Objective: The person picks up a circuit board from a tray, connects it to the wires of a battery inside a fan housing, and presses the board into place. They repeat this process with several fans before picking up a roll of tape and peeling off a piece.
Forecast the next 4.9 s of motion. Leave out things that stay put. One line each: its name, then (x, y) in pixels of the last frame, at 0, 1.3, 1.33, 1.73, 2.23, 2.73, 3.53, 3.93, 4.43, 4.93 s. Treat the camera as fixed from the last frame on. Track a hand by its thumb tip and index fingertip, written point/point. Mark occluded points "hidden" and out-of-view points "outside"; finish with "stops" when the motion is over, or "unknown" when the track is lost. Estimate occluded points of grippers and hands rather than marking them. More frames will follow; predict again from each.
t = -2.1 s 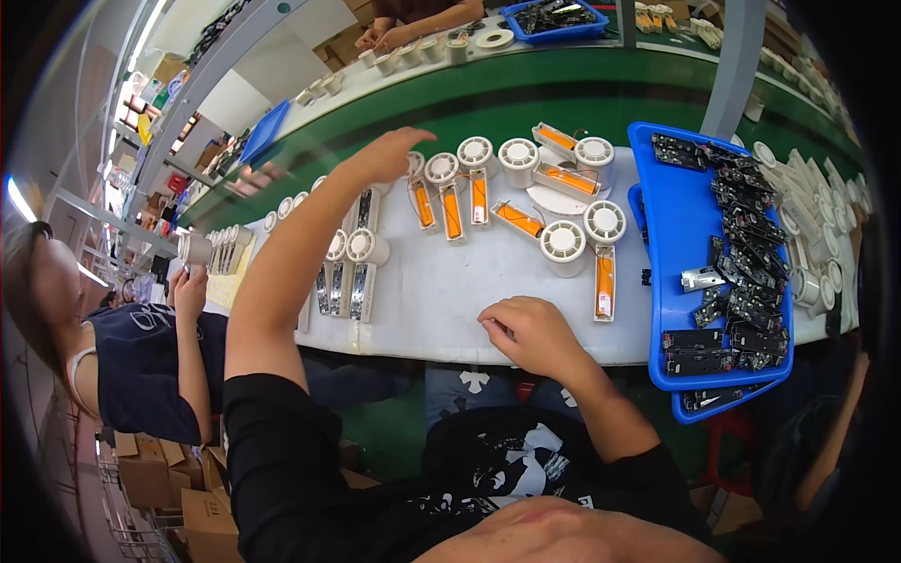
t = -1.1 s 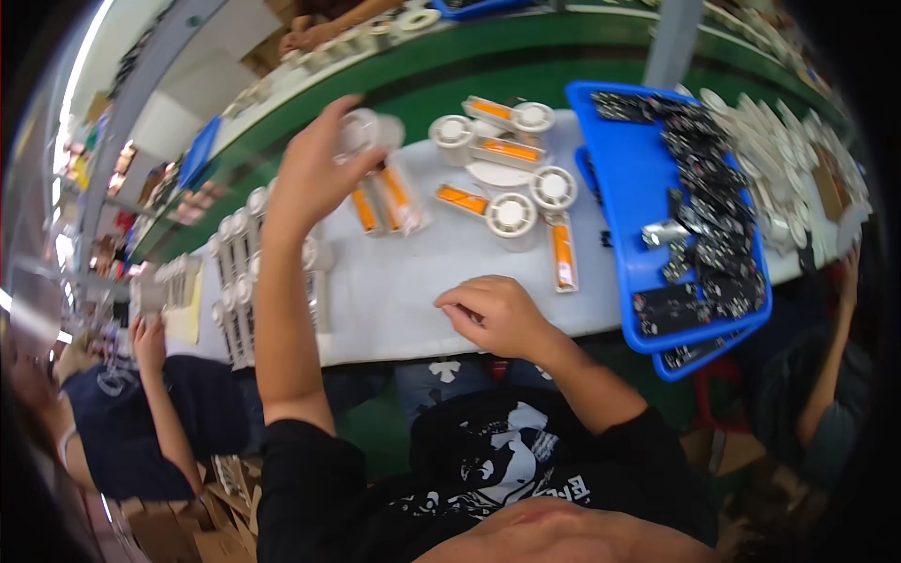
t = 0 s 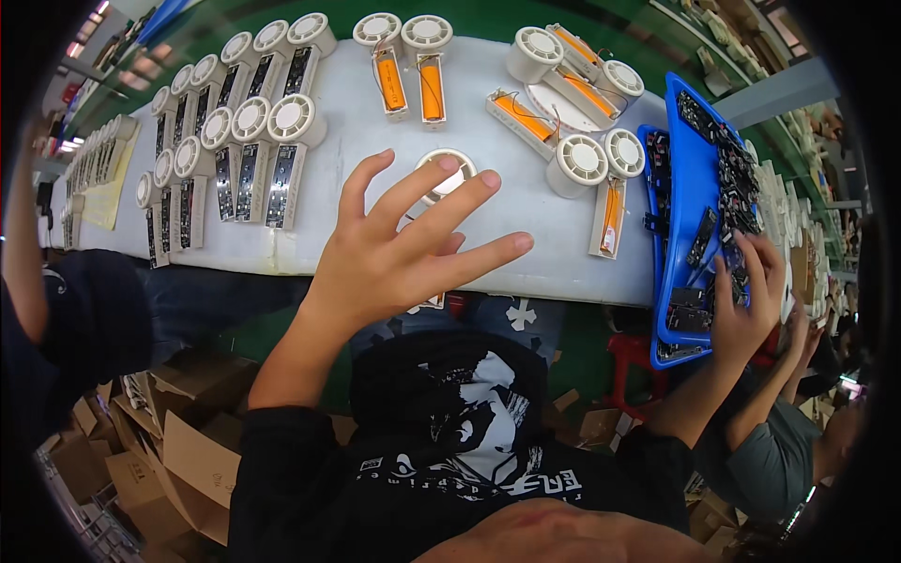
narrow black circuit board: hidden (481, 291) (482, 286) (439, 306) (445, 340) (430, 329) (388, 257) (395, 259) (414, 270) (411, 268)
left hand: (438, 229)/(517, 235) (458, 308)/(459, 262) (454, 305)/(452, 259) (419, 287)/(417, 248) (449, 337)/(466, 345) (437, 310)/(455, 317) (379, 232)/(398, 202) (387, 231)/(404, 208) (402, 242)/(415, 216) (414, 241)/(430, 219)
right hand: (725, 262)/(739, 233) (477, 297)/(484, 290) (478, 295)/(485, 288) (459, 320)/(462, 315) (430, 239)/(427, 218) (426, 228)/(414, 197) (422, 239)/(424, 227) (422, 236)/(430, 228) (440, 249)/(441, 235) (445, 233)/(441, 223)

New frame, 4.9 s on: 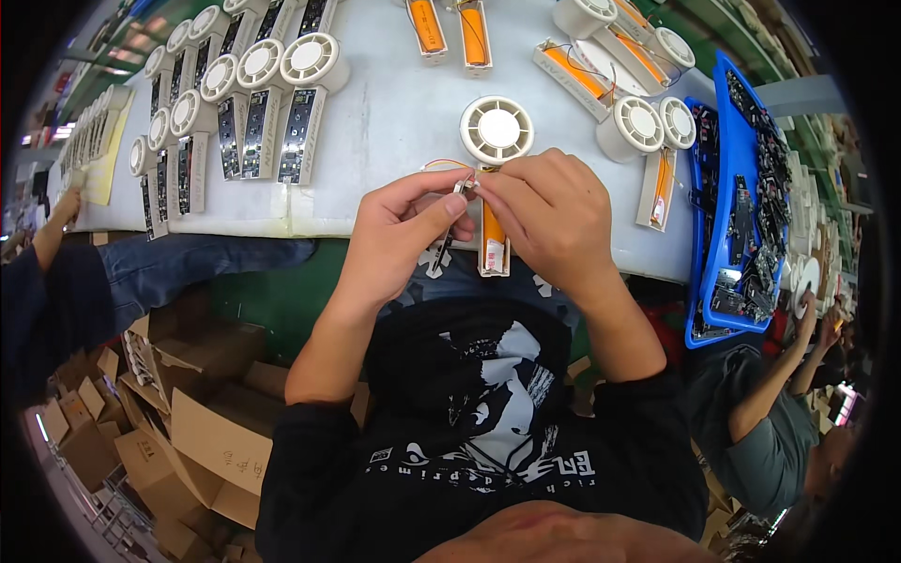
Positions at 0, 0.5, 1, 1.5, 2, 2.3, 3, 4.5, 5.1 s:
white handheld fan housing with orange battery: (496, 176) (496, 176) (496, 176) (496, 176) (496, 176) (496, 176) (496, 176) (507, 174) (514, 178)
narrow black circuit board: (449, 229) (452, 226) (441, 238) (448, 225) (455, 224) (448, 229) (447, 225) (558, 215) (567, 245)
left hand: (454, 199)/(470, 175) (462, 207)/(473, 182) (461, 219)/(474, 203) (475, 227)/(475, 203) (481, 223)/(483, 191) (460, 201)/(478, 177) (460, 202)/(470, 172) (498, 154)/(535, 128) (513, 173)/(535, 142)
right hand: (490, 191)/(489, 179) (492, 195)/(487, 180) (493, 206)/(481, 189) (487, 190)/(463, 172) (474, 190)/(463, 180) (498, 185)/(496, 169) (485, 198)/(492, 186) (559, 228)/(554, 195) (559, 233)/(565, 217)

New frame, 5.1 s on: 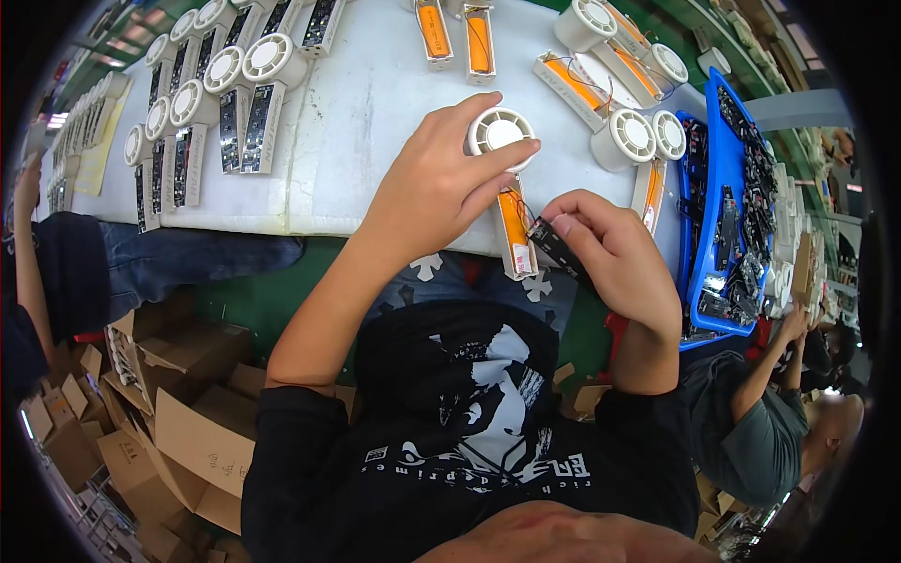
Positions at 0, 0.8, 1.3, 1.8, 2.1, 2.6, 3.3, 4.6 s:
white handheld fan housing with orange battery: (508, 183) (506, 177) (511, 185) (508, 183) (507, 182) (509, 183) (507, 182) (454, 158)
narrow black circuit board: (558, 249) (578, 217) (593, 190) (576, 205) (547, 234) (540, 243) (522, 223) (437, 192)
left hand: (507, 178)/(530, 149) (496, 176)/(528, 147) (505, 199)/(534, 149) (507, 196)/(526, 148) (506, 189)/(517, 149) (467, 204)/(501, 185) (508, 204)/(476, 103) (413, 217)/(426, 163)
right hand: (550, 238)/(556, 222) (488, 271)/(482, 255) (559, 164)/(558, 162) (564, 212)/(570, 179) (541, 254)/(554, 224) (528, 257)/(546, 226) (512, 246)/(524, 209) (457, 249)/(450, 194)

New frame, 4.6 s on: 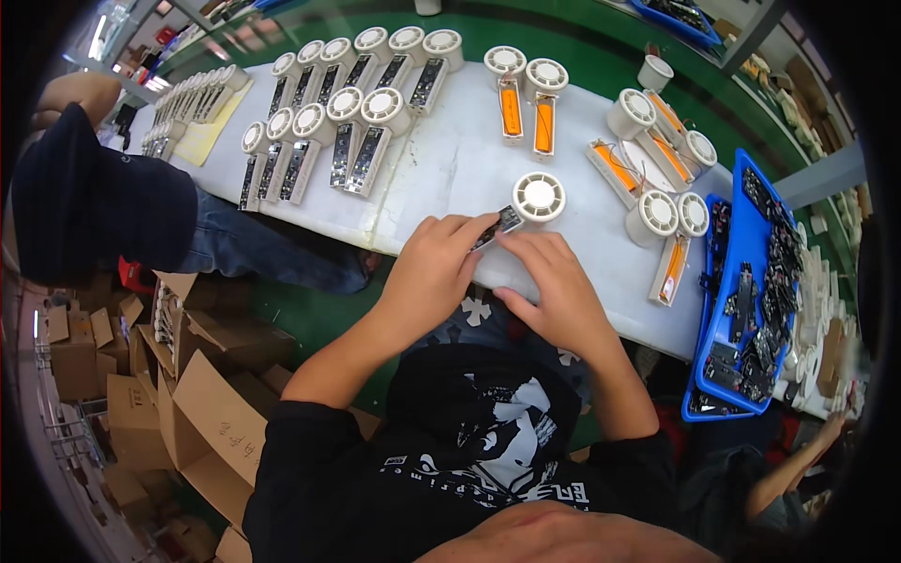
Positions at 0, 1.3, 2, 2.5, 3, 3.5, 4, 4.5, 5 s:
white handheld fan housing with orange battery: (512, 215) (417, 156) stops
white handheld fan housing with orange battery: (655, 70) (625, 49) (630, 173) (574, 189) (584, 173) stops
white handheld fan housing with orange battery: (681, 242) (681, 242) (681, 242) (674, 237) (614, 305) (520, 217) stops
narrow black circuit board: (493, 229) hidden (402, 172) stops
narrow black circuit board: hidden hidden hidden hidden hidden hidden (710, 346) (454, 251) (465, 260)
left hand: (473, 257)/(491, 215) (632, 70)/(614, 49) (523, 125)/(615, 153) (551, 154)/(587, 181) (586, 341)/(593, 341) (625, 436)/(625, 438) (563, 296)/(582, 280) (465, 246)/(480, 226) (477, 251)/(500, 233)
right hand: (503, 291)/(505, 243) (530, 297)/(531, 273) (592, 305)/(606, 295) (644, 277)/(682, 255) (569, 353)/(603, 352) (695, 305)/(713, 293) (710, 361)/(724, 357) (513, 262)/(514, 233) (507, 237)/(507, 221)

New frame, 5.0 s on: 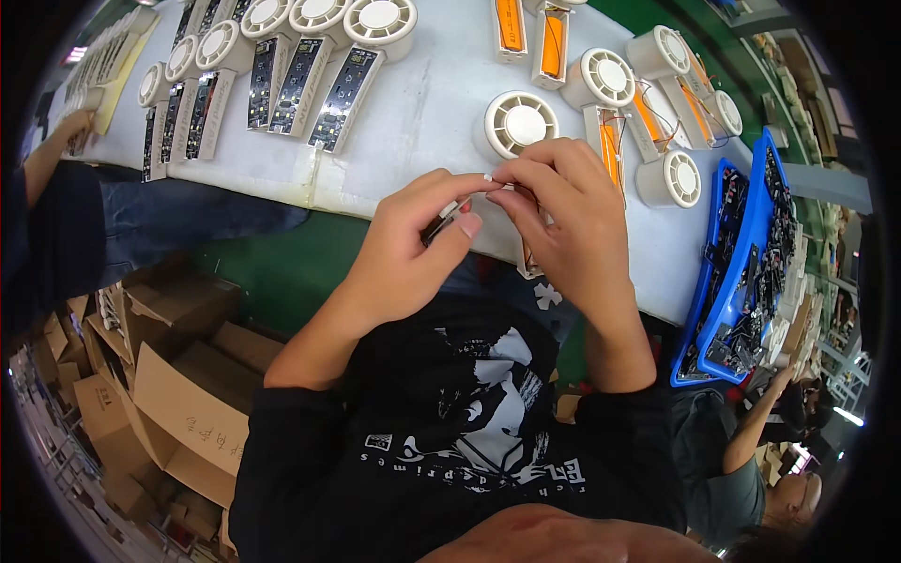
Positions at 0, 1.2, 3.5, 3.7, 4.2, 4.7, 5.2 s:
white handheld fan housing with orange battery: (525, 162) (525, 162) (525, 162) (525, 162) (529, 179) (528, 174) (536, 178)
narrow black circuit board: (445, 221) (460, 223) (466, 228) (468, 229) (580, 224) (583, 195) (547, 241)
left hand: (464, 211)/(490, 182) (467, 197)/(475, 168) (477, 206)/(486, 186) (484, 220)/(492, 199) (518, 167)/(567, 141) (520, 165)/(565, 142) (522, 169)/(555, 115)
right hand: (501, 190)/(506, 172) (499, 192)/(504, 180) (510, 199)/(506, 175) (509, 212)/(495, 185) (578, 242)/(590, 213) (546, 212)/(571, 190) (522, 252)/(552, 237)

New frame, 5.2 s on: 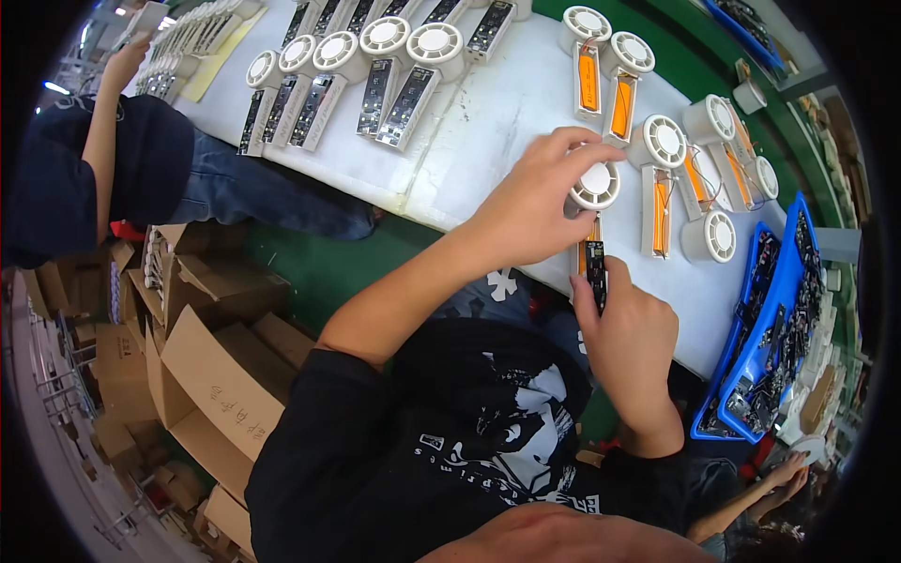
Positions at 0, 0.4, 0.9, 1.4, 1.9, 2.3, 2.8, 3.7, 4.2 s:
white handheld fan housing with orange battery: (593, 218) (578, 207) (584, 212) (581, 213) (568, 188) (527, 152) (459, 98) stops
white handheld fan housing with orange battery: (748, 93) (748, 93) (748, 93) (748, 93) (748, 93) (748, 93) (748, 93) (700, 21) (565, 219)
narrow black circuit board: (595, 276) (581, 268) (596, 260) (578, 255) (553, 199) (512, 163) (442, 128) (434, 133) (434, 133)
left hand: (582, 209)/(614, 164) (536, 227)/(588, 216) (552, 220)/(582, 159) (574, 230)/(572, 125) (542, 229)/(554, 200) (497, 198)/(514, 165) (448, 132)/(452, 100) (667, 27)/(672, 1) (519, 191)/(565, 219)
right hand: (573, 283)/(601, 274) (566, 281)/(596, 267) (577, 270)/(605, 245) (571, 310)/(596, 251) (537, 265)/(556, 209) (603, 257)/(591, 245) (584, 266)/(576, 256) (559, 280)/(560, 264) (615, 228)/(650, 199)

